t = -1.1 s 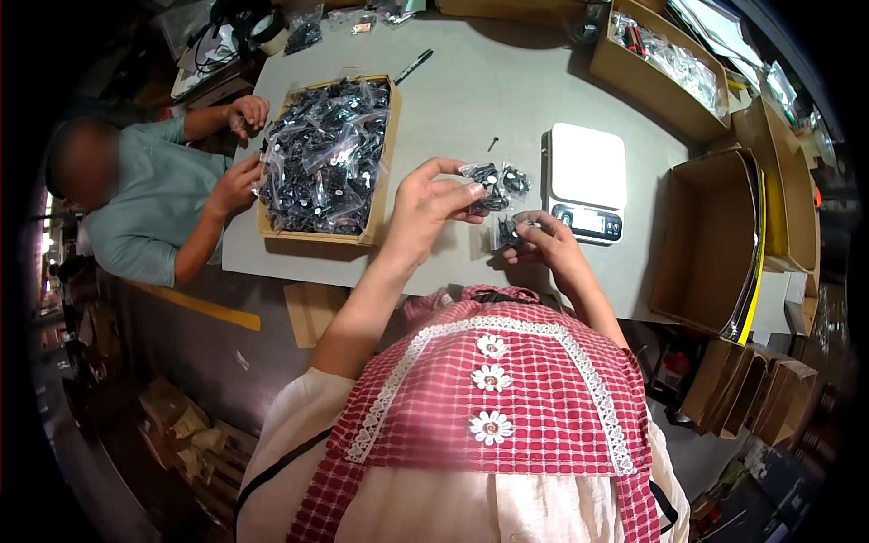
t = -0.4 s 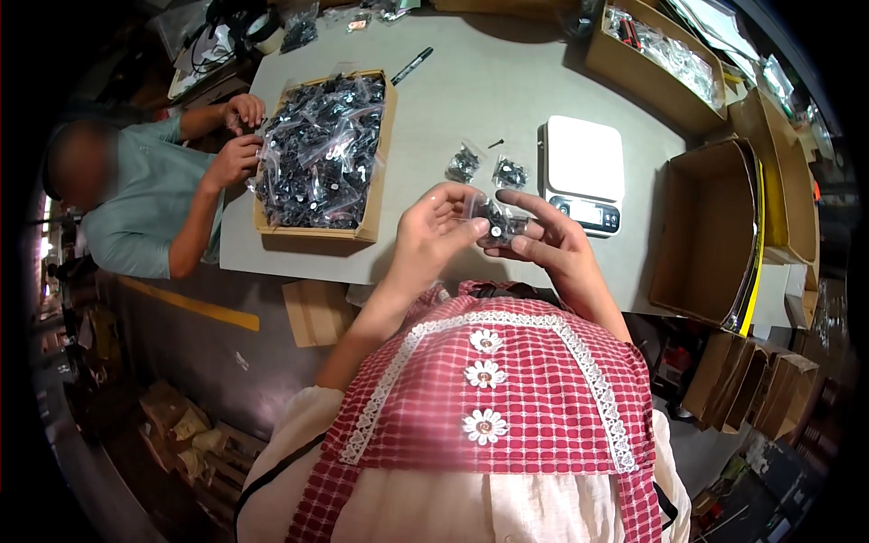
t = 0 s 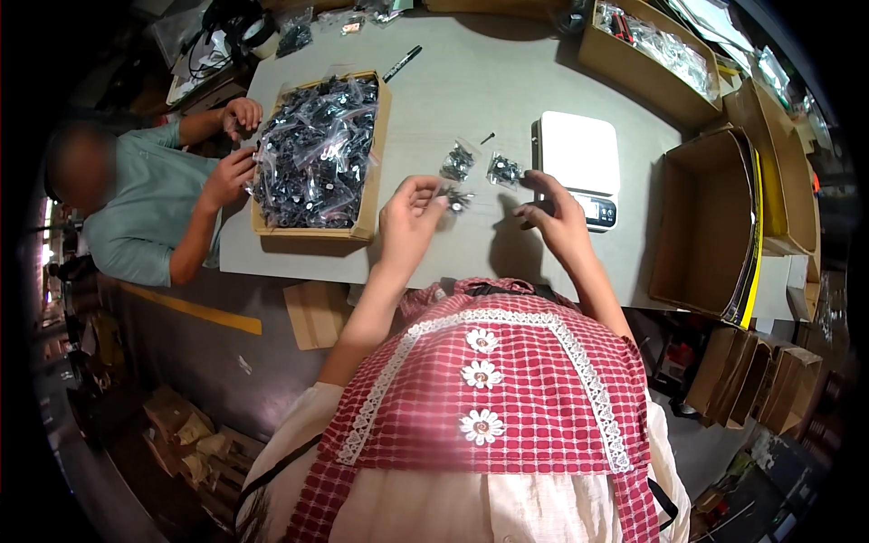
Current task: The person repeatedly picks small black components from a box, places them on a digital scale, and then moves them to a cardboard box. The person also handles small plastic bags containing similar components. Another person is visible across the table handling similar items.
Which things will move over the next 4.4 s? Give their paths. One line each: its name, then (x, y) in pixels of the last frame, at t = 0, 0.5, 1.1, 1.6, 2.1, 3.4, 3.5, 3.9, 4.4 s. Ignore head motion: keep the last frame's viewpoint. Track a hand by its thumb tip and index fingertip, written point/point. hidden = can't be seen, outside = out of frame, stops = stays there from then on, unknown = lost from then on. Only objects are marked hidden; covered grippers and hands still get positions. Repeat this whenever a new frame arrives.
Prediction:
small clear bag of black screws: (459, 162) (459, 162) (459, 162) (459, 162) (493, 179) (581, 158) stops
small clear bag of black screws: (456, 201) (433, 201) (433, 201) (433, 201) (433, 201) (433, 201) (433, 201) (433, 201) hidden
small clear bag of black screws: (504, 171) (493, 185) (479, 207) (463, 234) (460, 240) stops
left hand: (443, 203)/(440, 183) (410, 210)/(405, 191) (464, 209)/(462, 188) (445, 177)/(430, 158) (484, 191)/(478, 171) (434, 184)/(431, 161) (431, 187)/(426, 165) (425, 205)/(421, 184) (454, 201)/(452, 181)
right hand: (529, 213)/(526, 174) (502, 194)/(512, 183) (504, 211)/(479, 198) (485, 240)/(474, 220) (518, 185)/(504, 185) (655, 185)/(658, 180) (653, 186)/(657, 180) (646, 179)/(648, 178) (594, 161)/(600, 166)

